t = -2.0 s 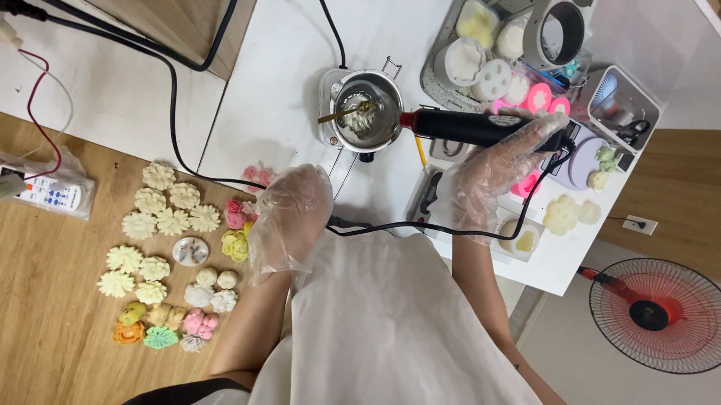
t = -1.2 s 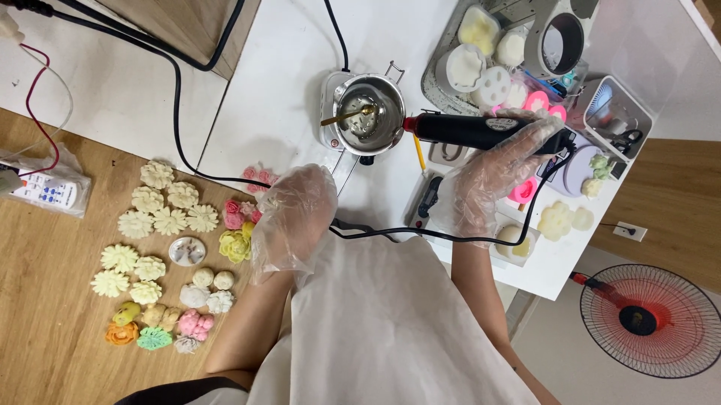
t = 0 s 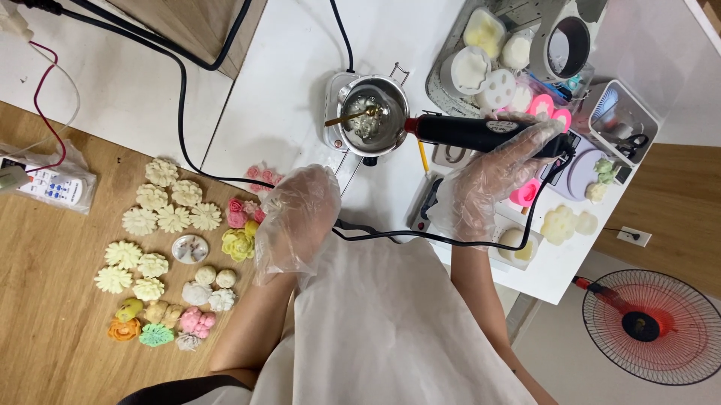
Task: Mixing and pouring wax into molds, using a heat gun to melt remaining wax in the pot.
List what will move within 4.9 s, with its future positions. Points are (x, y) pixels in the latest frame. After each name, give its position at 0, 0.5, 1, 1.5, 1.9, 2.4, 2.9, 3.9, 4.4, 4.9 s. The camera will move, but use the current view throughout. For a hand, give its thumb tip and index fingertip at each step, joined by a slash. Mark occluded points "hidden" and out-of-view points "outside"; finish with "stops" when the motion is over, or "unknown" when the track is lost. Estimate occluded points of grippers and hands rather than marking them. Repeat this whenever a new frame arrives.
black heat gun with red nozzle: (487, 135) (487, 129) (490, 131) (491, 135) (494, 138) (494, 118) (494, 117) (483, 102) (455, 90) (462, 92)
steel melting pot with wire handle: (373, 116) (373, 119) (378, 122) (380, 125) (383, 128) (383, 130) (383, 130) (379, 133) stops
left hand: (267, 195)/(265, 191) (301, 197)/(299, 190) (308, 205)/(307, 197) (312, 203)/(313, 190) (313, 201)/(313, 190) (315, 202)/(314, 193) (314, 201)/(317, 187) (316, 210)/(316, 198) stops
right hand: (492, 136)/(545, 132) (498, 131)/(545, 128) (499, 131)/(553, 125) (498, 134)/(545, 137) (501, 139)/(551, 135) (507, 118)/(553, 112) (507, 124)/(548, 113) (519, 89)/(557, 84) (470, 77)/(476, 54) (475, 74)/(481, 52)

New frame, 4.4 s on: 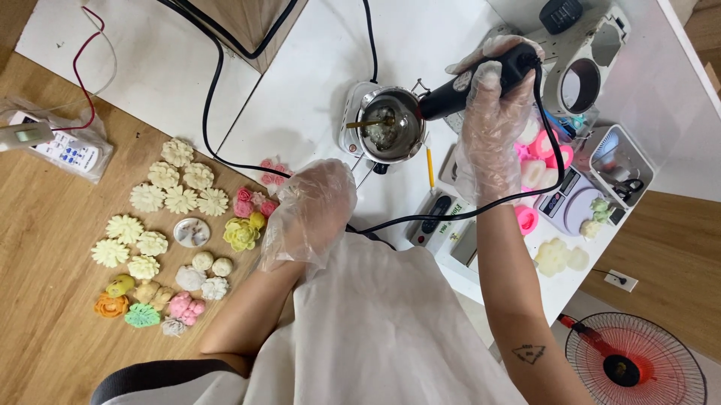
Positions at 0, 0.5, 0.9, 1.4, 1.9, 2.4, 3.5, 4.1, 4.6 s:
black heat gun with red nozzle: (473, 85) (480, 87) (493, 85) (489, 93) (503, 103) (500, 108) (479, 170) stops
steel melting pot with wire handle: (391, 126) (394, 127) (397, 124) (399, 117) (408, 121) (410, 118) (399, 119) stops
left hand: (319, 192)/(318, 183) (323, 192)/(322, 185) (327, 194)/(330, 185) (325, 199)/(336, 185) (345, 204)/(354, 190) (339, 206)/(354, 189) (338, 201)/(347, 190) (335, 205)/(351, 181) (341, 196)/(346, 185)
right hand: (490, 73)/(496, 55) (496, 69)/(502, 52) (507, 62)/(512, 48) (514, 67)/(514, 52) (526, 75)/(527, 62) (518, 78)/(515, 70) (546, 174)/(536, 166) (547, 180)/(530, 169) (548, 182)/(533, 169)

